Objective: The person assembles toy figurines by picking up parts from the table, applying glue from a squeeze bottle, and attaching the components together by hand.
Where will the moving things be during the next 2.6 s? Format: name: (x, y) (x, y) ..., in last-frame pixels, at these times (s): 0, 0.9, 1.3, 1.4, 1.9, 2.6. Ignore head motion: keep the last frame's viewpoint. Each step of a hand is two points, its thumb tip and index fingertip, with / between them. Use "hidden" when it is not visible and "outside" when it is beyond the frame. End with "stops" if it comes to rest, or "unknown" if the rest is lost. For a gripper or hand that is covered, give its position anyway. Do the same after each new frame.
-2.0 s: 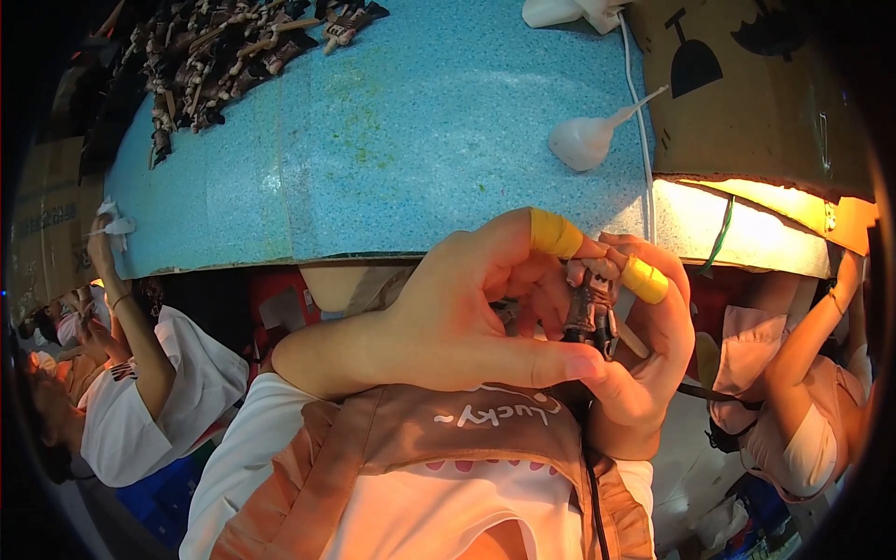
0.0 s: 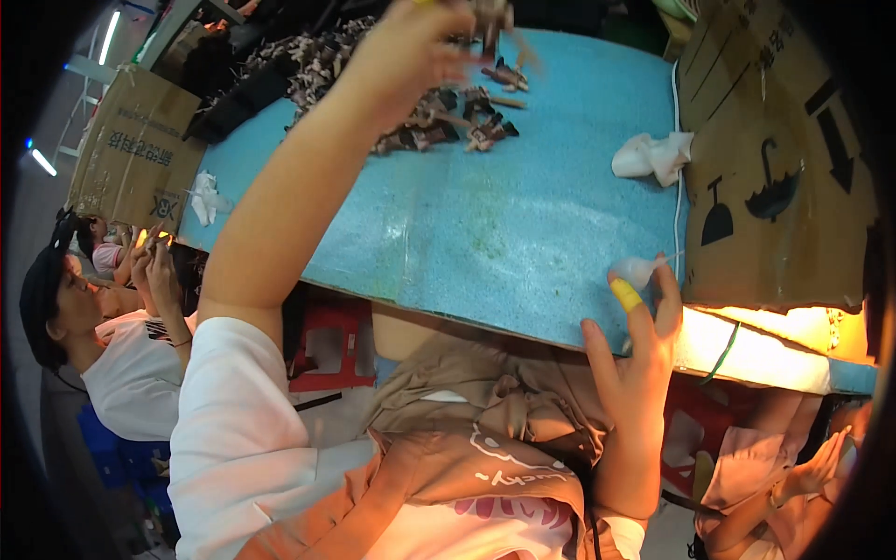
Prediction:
white squeeze glue bottle: (634, 274) (665, 355) (689, 387) (701, 417) (645, 464) (639, 459)
brown toy figurine with sword: (487, 22) (551, 190) (601, 289) (610, 316) (619, 341) (619, 342)
left hand: (470, 41)/(477, 29) (554, 213)/(541, 158) (600, 307)/(601, 235) (609, 334)/(616, 256) (606, 368)/(631, 328) (601, 366)/(628, 333)
right hand: (595, 329)/(625, 284) (652, 373)/(677, 335) (706, 412)/(702, 358) (706, 441)/(715, 385) (646, 501)/(669, 482) (639, 499)/(657, 484)

